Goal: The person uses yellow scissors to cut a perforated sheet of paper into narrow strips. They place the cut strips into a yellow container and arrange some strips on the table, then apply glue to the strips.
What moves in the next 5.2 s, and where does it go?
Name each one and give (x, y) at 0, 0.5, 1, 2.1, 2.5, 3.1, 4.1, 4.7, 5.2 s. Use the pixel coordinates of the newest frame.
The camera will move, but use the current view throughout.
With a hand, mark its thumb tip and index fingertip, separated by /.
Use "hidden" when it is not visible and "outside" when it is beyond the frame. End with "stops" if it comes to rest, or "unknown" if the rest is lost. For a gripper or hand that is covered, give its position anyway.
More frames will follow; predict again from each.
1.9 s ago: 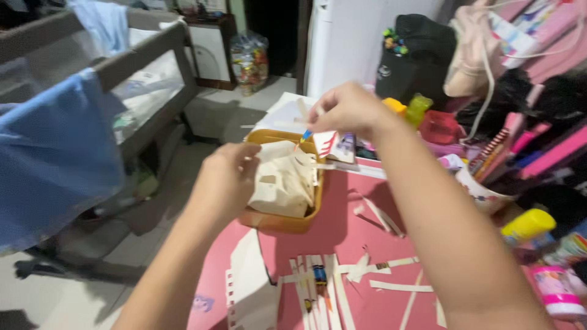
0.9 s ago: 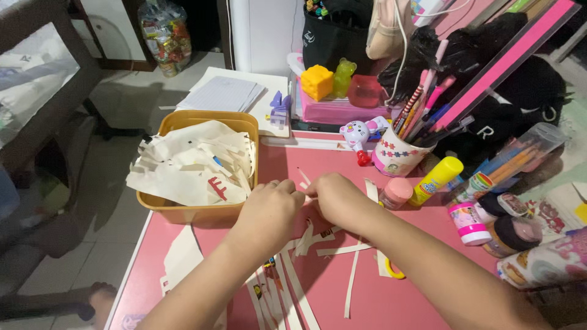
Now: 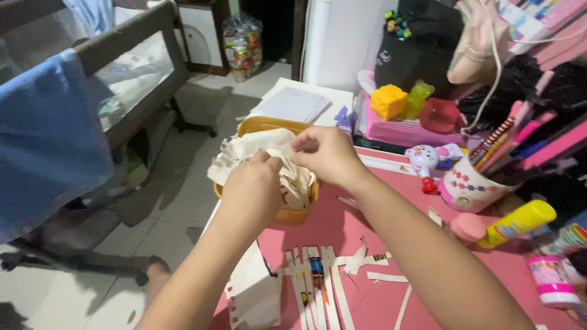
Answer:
yellow glue stick: (512, 225) (512, 225) (512, 225) (512, 225) (512, 225) (512, 225) (515, 247) (452, 242) (401, 231)
yellow glue stick cap: (539, 212) (539, 212) (539, 212) (539, 212) (539, 212) (539, 212) (471, 227) (325, 194) (360, 308)
paper strip with black print: (378, 258) (378, 258) (388, 253) (383, 212) (386, 198) stops
left hand: (274, 184)/(278, 170) (352, 228)/(363, 222) (361, 268)/(357, 250) (352, 207)/(359, 199) (365, 228)/(375, 227) (367, 214)/(376, 202) (445, 240)/(462, 216) (317, 167)/(321, 191) (374, 324)/(336, 287)
right hand: (292, 158)/(296, 147) (417, 240)/(415, 218) (426, 292)/(396, 241) (423, 257)/(410, 206) (447, 256)/(443, 242) (457, 236)/(454, 228) (493, 257)/(480, 233) (433, 250)/(466, 235) (412, 232)/(421, 217)

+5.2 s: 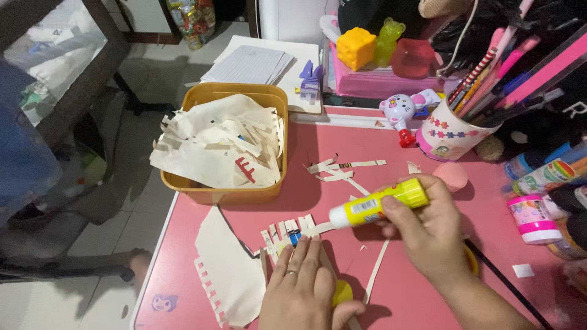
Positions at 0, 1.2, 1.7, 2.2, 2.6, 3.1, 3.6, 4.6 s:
yellow glue stick: (378, 204) (356, 218) (363, 216) (362, 215) (355, 218) (365, 215) (382, 213) (380, 226)
yellow glue stick cap: (341, 293) (345, 280) (344, 280) (344, 281) (344, 279) (343, 280) (341, 279) (315, 230)
left hand: (358, 306)/(315, 271) (362, 286)/(322, 250) (360, 284)/(323, 248) (361, 284)/(323, 252) (361, 284)/(324, 247) (361, 285)/(324, 249) (359, 284)/(324, 254) (330, 251)/(319, 221)
right hand: (391, 202)/(400, 183) (345, 228)/(363, 199) (357, 224)/(382, 197) (355, 222)/(375, 195) (348, 224)/(368, 196) (357, 220)/(376, 195) (374, 215)/(397, 190) (409, 222)/(400, 208)

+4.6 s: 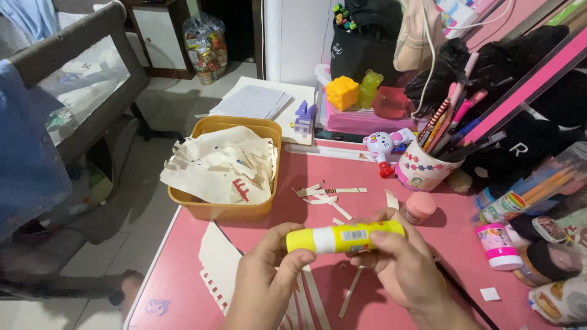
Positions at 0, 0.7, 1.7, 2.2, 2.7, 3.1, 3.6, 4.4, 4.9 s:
yellow glue stick: (356, 237) (387, 211) (462, 196) stops
yellow glue stick cap: (301, 241) (360, 197) (482, 181) stops
yellow scissors: (409, 254) (409, 254) (409, 254) (409, 254) (409, 254) (395, 233) (416, 241) stops
long white paper strip: hidden hidden (353, 224) (351, 218) (349, 213) (370, 221) (390, 242) (326, 254) (315, 254)
left hand: (310, 253)/(302, 229) (387, 230)/(371, 153) (279, 245)/(280, 226) (274, 268)/(278, 256) (299, 264)/(304, 250) (349, 228)/(357, 215) (368, 269)/(384, 254) (333, 321)/(335, 298) (329, 317)/(334, 285)
right hand: (379, 232)/(372, 221) (393, 233)/(403, 195) (378, 229)/(380, 224) (361, 214)/(362, 213) (372, 215)/(379, 201) (385, 233)/(390, 218) (400, 210)/(391, 212) (323, 230)/(322, 229) (307, 234)/(306, 231)

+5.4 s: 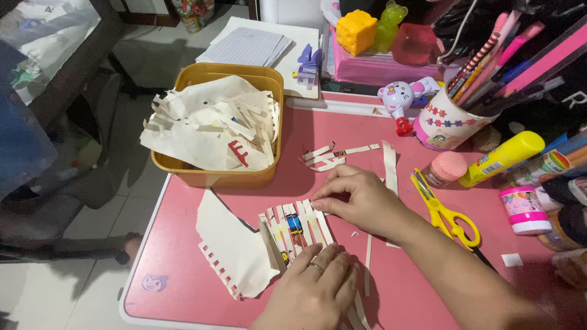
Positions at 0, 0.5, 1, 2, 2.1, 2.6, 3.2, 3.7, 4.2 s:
paper strip with black print: (346, 152) (346, 152) (346, 152) (346, 152) (346, 152) (346, 152) (321, 152) (354, 137) (404, 114)
long white paper strip: (326, 230) (326, 229) (350, 263) (350, 271) (351, 272) (348, 272) (350, 278) stops
left hand: (343, 300)/(348, 267) (341, 290)/(350, 253) (321, 251)/(313, 219) (323, 250)/(313, 218) (322, 253)/(313, 218) stops
right hand: (316, 208)/(315, 201) (316, 204)/(315, 198) (316, 203)/(319, 198) (323, 214)/(323, 209) (322, 214)/(325, 210) (321, 207)/(325, 205) (332, 148)/(328, 136) (309, 170)/(306, 156) (427, 89)/(428, 84)

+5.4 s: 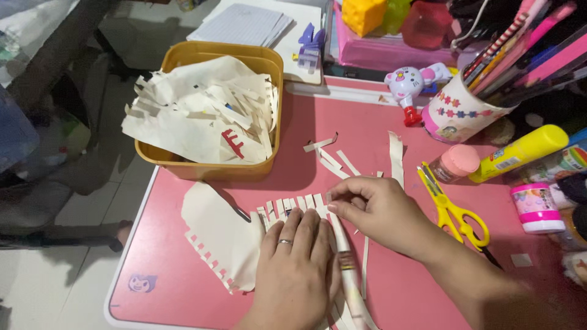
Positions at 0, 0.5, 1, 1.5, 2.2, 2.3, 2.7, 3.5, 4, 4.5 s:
long thin paper strip: (365, 257) (365, 257) (365, 257) (365, 257) (365, 257) (365, 257) (365, 257) (444, 262) (427, 266) (427, 266)
paper strip with black print: (346, 260) (357, 255) (354, 266) (356, 268) (360, 280) (362, 281) (364, 309) stops
short paper strip with dark tip: (319, 144) (319, 144) (319, 144) (319, 144) (319, 144) (319, 144) (319, 144) (319, 144) (321, 149) (347, 153)
left hand: (334, 257)/(320, 219) (345, 260)/(321, 218) (342, 260)/(322, 219) (341, 259)/(321, 219) (350, 263)/(321, 219) (351, 264)/(322, 220) (350, 265)/(321, 220) (348, 272)/(323, 228) (352, 281)/(325, 232) (348, 276)/(323, 225)
right hand: (335, 209)/(335, 202) (334, 213)/(328, 194) (336, 222)/(332, 208) (336, 222)/(331, 214) (337, 210)/(336, 201) (333, 204)/(336, 199) (332, 195)/(337, 189) (434, 237)/(423, 227) (340, 150)/(334, 142) (391, 161)/(388, 127)

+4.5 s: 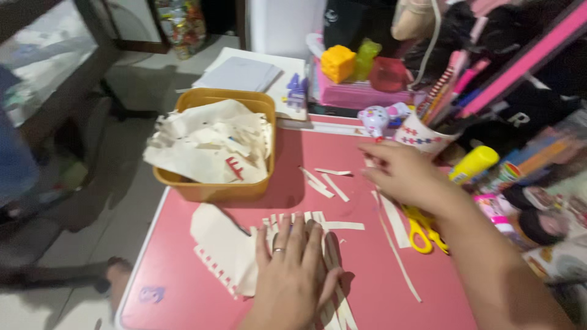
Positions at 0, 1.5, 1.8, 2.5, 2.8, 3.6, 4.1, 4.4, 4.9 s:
long thin paper strip: (395, 249) (357, 259) (361, 256) (341, 264) (338, 262) (344, 270) (347, 270) (347, 270) (349, 274)
left hand: (336, 268)/(314, 225) (367, 299)/(368, 282) (368, 303)/(371, 286) (320, 258)/(319, 236) (327, 248)/(322, 224) (337, 257)/(328, 225) (336, 255)/(332, 225) stops
right hand: (367, 174)/(364, 148) (374, 245)/(368, 237) (362, 222)/(352, 218) (332, 214)/(330, 211) (329, 213)/(326, 208) (328, 212)/(327, 209) (330, 209)/(327, 198) (332, 214)/(331, 202) (333, 216)/(331, 201)

